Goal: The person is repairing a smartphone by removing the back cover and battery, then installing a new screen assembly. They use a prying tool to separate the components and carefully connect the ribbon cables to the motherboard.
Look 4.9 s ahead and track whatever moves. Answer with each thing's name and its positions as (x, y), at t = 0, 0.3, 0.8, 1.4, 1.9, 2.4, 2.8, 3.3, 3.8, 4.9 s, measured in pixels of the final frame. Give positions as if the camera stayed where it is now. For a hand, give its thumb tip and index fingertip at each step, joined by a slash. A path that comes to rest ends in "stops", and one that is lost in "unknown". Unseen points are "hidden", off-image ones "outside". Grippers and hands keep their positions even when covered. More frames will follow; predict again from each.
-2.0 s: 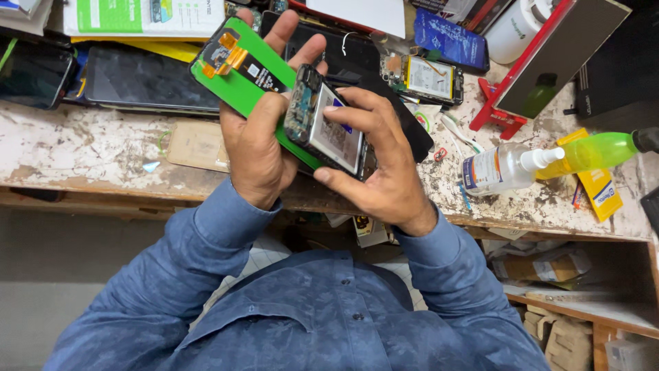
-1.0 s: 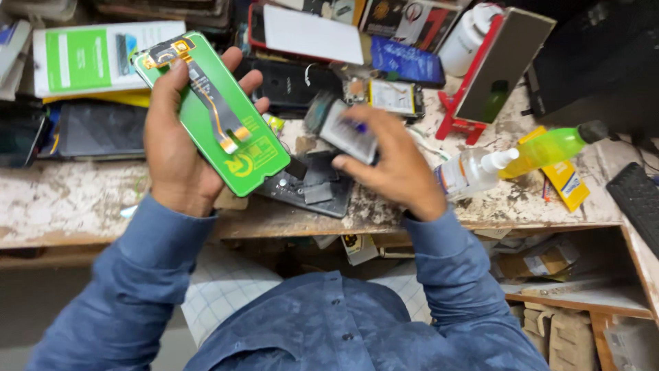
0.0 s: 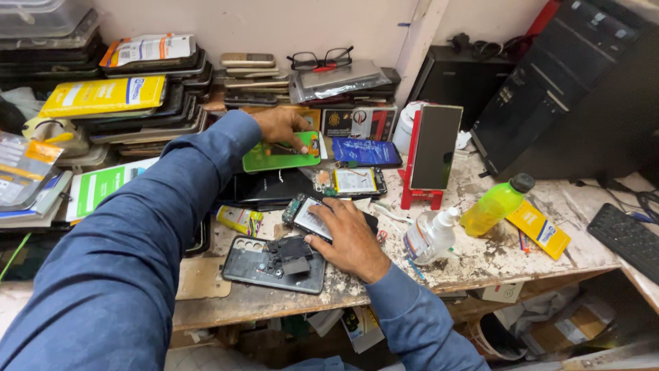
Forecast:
green-backed replacement screen with ribbon cable: (280, 153) (279, 151) (287, 148) (288, 146) (283, 137) (277, 140) (297, 116) (300, 99) stops
left hand: (304, 154)/(316, 136) (305, 153)/(316, 132) (290, 168)/(301, 140) (288, 167)/(296, 130) (283, 162)/(289, 98) (270, 163)/(276, 102) (281, 136)/(233, 76) (263, 94)/(248, 60) (253, 91)/(253, 58) (257, 91)/(257, 71)
right hand: (309, 240)/(313, 207) (310, 238)/(315, 206) (311, 237)/(315, 206) (313, 236)/(316, 207) (320, 201)/(325, 180) (312, 151)/(304, 138) (331, 146)/(331, 132) (326, 146)/(330, 123) stops

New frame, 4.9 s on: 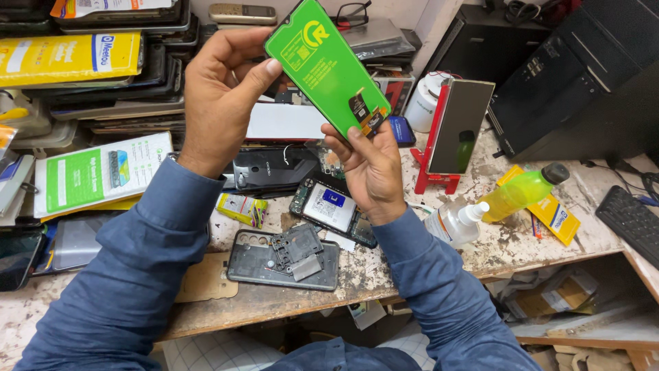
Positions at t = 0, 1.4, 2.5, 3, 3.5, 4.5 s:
green-backed replacement screen with ribbon cable: (327, 72) (316, 106) (322, 88) (312, 112) (308, 112) (301, 113)
left hand: (274, 62)/(272, 33) (275, 73)/(286, 47) (286, 63)/(286, 54) (262, 69)/(256, 74) (251, 67)/(250, 79) (248, 72)/(245, 72)
right hand: (352, 128)/(356, 101) (344, 140)/(326, 121) (343, 130)/(330, 108) (332, 142)/(321, 120) (332, 141)/(319, 125) (327, 142)/(314, 127)

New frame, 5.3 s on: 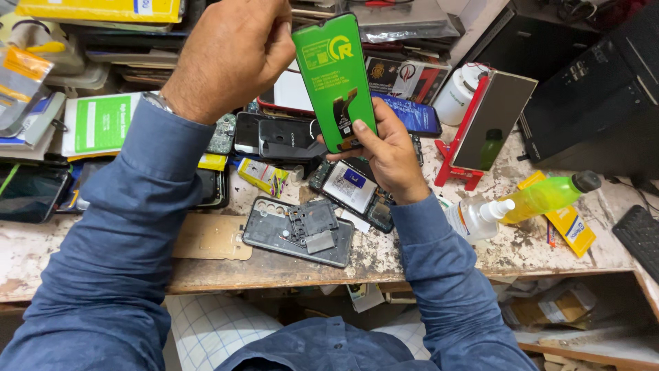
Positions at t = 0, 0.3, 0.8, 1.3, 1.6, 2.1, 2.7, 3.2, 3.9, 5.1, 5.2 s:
green-backed replacement screen with ribbon cable: (335, 82) (330, 80) (325, 93) (330, 92) (328, 93) (331, 89) (337, 83) (331, 83) (322, 94) (325, 88) (325, 89)
left hand: (281, 29)/(277, 25) (286, 21)/(277, 16) (274, 40)/(275, 29) (280, 42)/(276, 28) (280, 44)/(272, 32) (289, 32)/(281, 18) (257, 11)/(249, 8) (283, 18)/(281, 20) (275, 51)/(261, 46) (272, 37)/(272, 30) (272, 36)/(272, 30)
right hand: (357, 119)/(344, 100) (352, 117)/(340, 93) (348, 120)/(331, 101) (350, 120)/(333, 101) (351, 120)/(333, 99) (351, 118)/(334, 93) (357, 120)/(344, 96) (353, 120)/(339, 102) (345, 127)/(335, 112) (347, 126)/(333, 107) (347, 126)/(332, 107)

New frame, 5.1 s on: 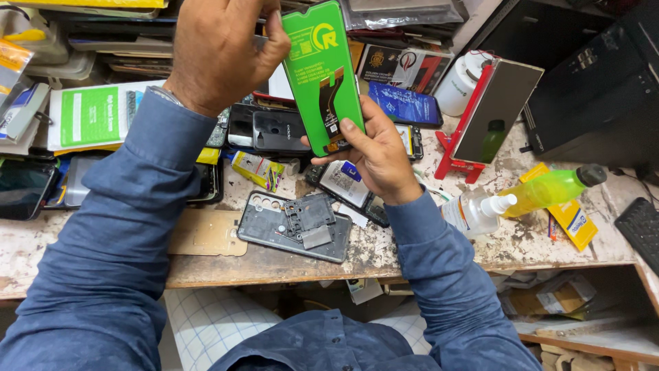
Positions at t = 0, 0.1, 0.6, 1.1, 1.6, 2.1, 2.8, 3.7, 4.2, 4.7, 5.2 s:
green-backed replacement screen with ribbon cable: (322, 78) (322, 79) (321, 79) (338, 70) (337, 68) (327, 88) (329, 82) (328, 84) (328, 84) (320, 94) (321, 96)
left hand: (266, 22)/(265, 15) (266, 21)/(265, 14) (260, 17)/(262, 11) (238, 1)/(243, 2) (286, 12)/(287, 7) (266, 45)/(270, 40) (280, 37)/(270, 28) (260, 28)/(260, 31) (283, 35)/(279, 36) (270, 53)/(272, 44) (270, 57)/(258, 54)
right hand: (346, 118)/(330, 99) (345, 119)/(330, 98) (345, 118)/(330, 94) (358, 110)/(344, 91) (357, 108)/(344, 88) (351, 120)/(335, 97) (350, 116)/(337, 97) (350, 119)/(340, 96) (351, 119)/(339, 95) (346, 124)/(336, 109) (344, 126)/(335, 110)

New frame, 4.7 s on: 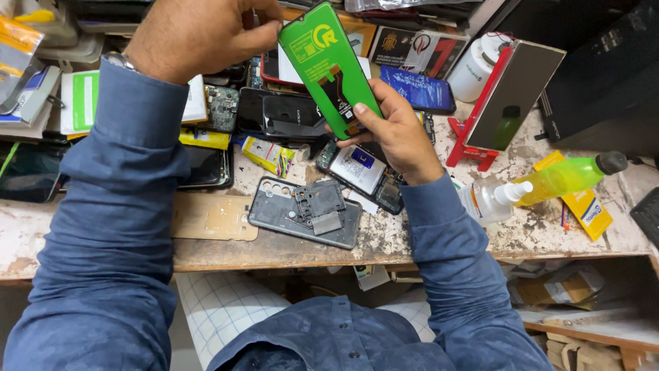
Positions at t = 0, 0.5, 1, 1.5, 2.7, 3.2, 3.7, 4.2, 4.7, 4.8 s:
green-backed replacement screen with ribbon cable: (329, 72) (331, 74) (340, 65) (343, 60) (360, 127) (362, 134) (361, 138) (359, 140) (348, 135) (346, 131)
left hand: (276, 28)/(278, 18) (276, 32)/(264, 29) (273, 1)/(261, 14) (291, 15)/(280, 19) (375, 92)/(368, 88) (381, 101)/(373, 95) (376, 101)/(372, 95) (373, 104)/(370, 99) (365, 98)/(360, 92) (364, 89)/(360, 84)
right hand: (357, 104)/(345, 89) (354, 107)/(344, 90) (365, 101)/(352, 78) (366, 99)/(355, 78) (397, 95)/(402, 91) (404, 94)/(410, 99) (403, 95)/(405, 103) (410, 94)/(409, 100) (406, 95)/(406, 92) (399, 98)/(399, 92)

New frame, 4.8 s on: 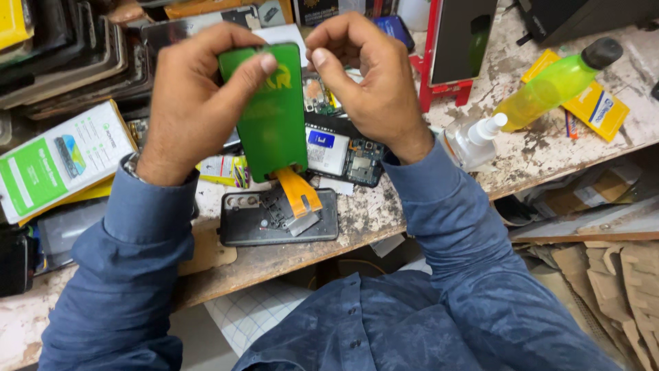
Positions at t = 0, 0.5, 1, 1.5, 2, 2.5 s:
green-backed replacement screen with ribbon cable: (268, 111) (254, 84) (258, 85) (250, 78) (246, 77) (251, 83)
left hand: (269, 57)/(266, 49) (218, 20)/(226, 27) (223, 28)/(229, 38) (195, 18)/(203, 32) (184, 16)/(188, 29) (208, 25)/(209, 49)
right hand: (319, 51)/(317, 44) (301, 72)/(297, 65) (296, 69)/(306, 71) (304, 61)/(310, 67) (295, 64)/(295, 64) (294, 82)/(307, 84)

